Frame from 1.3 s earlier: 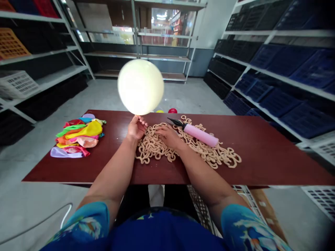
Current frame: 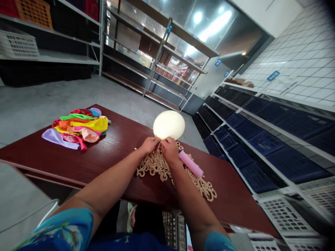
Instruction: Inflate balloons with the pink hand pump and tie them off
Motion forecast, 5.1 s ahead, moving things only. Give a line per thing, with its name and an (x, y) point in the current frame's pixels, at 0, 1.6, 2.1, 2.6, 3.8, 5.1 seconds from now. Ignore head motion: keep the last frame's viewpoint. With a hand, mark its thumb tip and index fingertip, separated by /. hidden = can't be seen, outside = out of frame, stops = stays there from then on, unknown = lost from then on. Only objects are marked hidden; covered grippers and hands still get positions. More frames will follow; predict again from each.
cream balloon: (169, 125) (158, 119) (185, 129) (169, 128) stops
beige hook-shaped clip: (160, 142) (154, 135) (155, 138) (156, 140) (161, 144) (161, 143)
left hand: (161, 138)/(162, 144) (156, 135)/(153, 138) (161, 140)/(158, 143) (157, 138)/(155, 144) (161, 142)/(159, 148) (162, 142)/(160, 148)

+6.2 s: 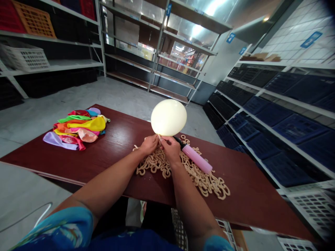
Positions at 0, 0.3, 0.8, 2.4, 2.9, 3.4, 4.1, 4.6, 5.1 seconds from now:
cream balloon: (169, 118) (168, 118) (163, 117) hidden hidden hidden (151, 121) stops
yellow balloon: (96, 123) (96, 123) (96, 123) (96, 123) (96, 123) (94, 126) (121, 124) (138, 123) (138, 128)
left hand: (160, 136)/(161, 140) (160, 137)/(161, 140) (166, 141)/(162, 147) unknown
right hand: (162, 138)/(161, 137) (162, 138)/(163, 140) (171, 137)/(170, 137) (164, 140)/(163, 137) (163, 141)/(161, 139) (163, 141)/(161, 139) (163, 140)/(161, 139) (167, 139)/(165, 137) (193, 158)/(199, 153)

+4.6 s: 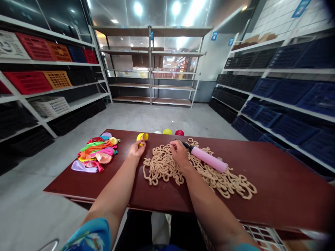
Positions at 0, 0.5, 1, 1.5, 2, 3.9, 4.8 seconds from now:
yellow balloon: (142, 137) (142, 141) (136, 142) (135, 141) (133, 143) (161, 118) (134, 99)
pink hand pump: (206, 158) (203, 156) (186, 159) (178, 158) (169, 155) (168, 141) (166, 142)
left hand: (143, 141)/(142, 135) (146, 139)/(150, 137) (144, 139)/(142, 135) (147, 139)/(144, 135) (147, 137)/(146, 136) (152, 113)/(152, 121) unknown
right hand: (173, 146)/(171, 144) (205, 160)/(210, 154) (196, 168)/(194, 156) (187, 167)/(186, 155) (176, 163)/(176, 152) (171, 149)/(176, 144) (170, 150)/(174, 144)

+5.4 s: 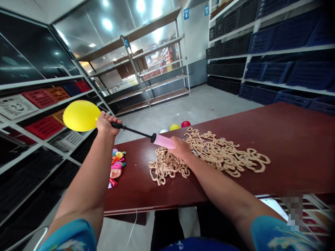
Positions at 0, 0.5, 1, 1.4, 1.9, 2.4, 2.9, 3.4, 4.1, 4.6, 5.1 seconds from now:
yellow balloon: (82, 116) (120, 127) (78, 117) (116, 124) (81, 117) (115, 128) (81, 127) (112, 131) (79, 126) (109, 132) (80, 130)
left hand: (106, 111)/(106, 121) (137, 121)/(139, 130) (107, 113)/(106, 122) (135, 120)/(137, 129) (110, 112)/(111, 122) (134, 122)/(137, 131) (110, 120)/(112, 129) (132, 125)/(135, 134) (110, 119)/(111, 128) (133, 126)/(135, 135) (111, 123)/(111, 131)

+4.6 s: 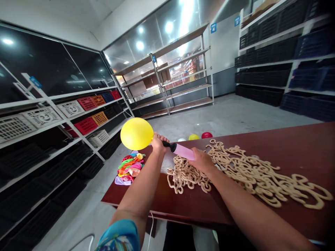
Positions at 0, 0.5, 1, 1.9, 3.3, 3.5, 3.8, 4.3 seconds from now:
yellow balloon: (137, 134) (116, 129) (136, 135) (139, 136) (113, 135) (117, 138) (136, 142) hidden
left hand: (157, 131)/(158, 139) (139, 126)/(138, 133) (156, 132)/(157, 141) (158, 134)/(159, 141) (138, 131)/(138, 137) (140, 134)/(140, 139) (156, 139)/(156, 145) unknown

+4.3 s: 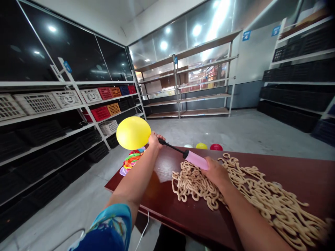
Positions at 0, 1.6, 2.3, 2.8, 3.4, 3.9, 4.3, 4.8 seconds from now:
yellow balloon: hidden (151, 139) (140, 138) (150, 148) (165, 134) (171, 139) (187, 143) (203, 140)
pink hand pump: (196, 160) (195, 162) (196, 162) (208, 166) (249, 186) (238, 185) stops
right hand: (203, 168)/(204, 161) (201, 169)/(202, 163) (203, 169)/(205, 163) (194, 168)/(196, 152) (221, 170)/(221, 164) (185, 164)/(185, 157) unknown

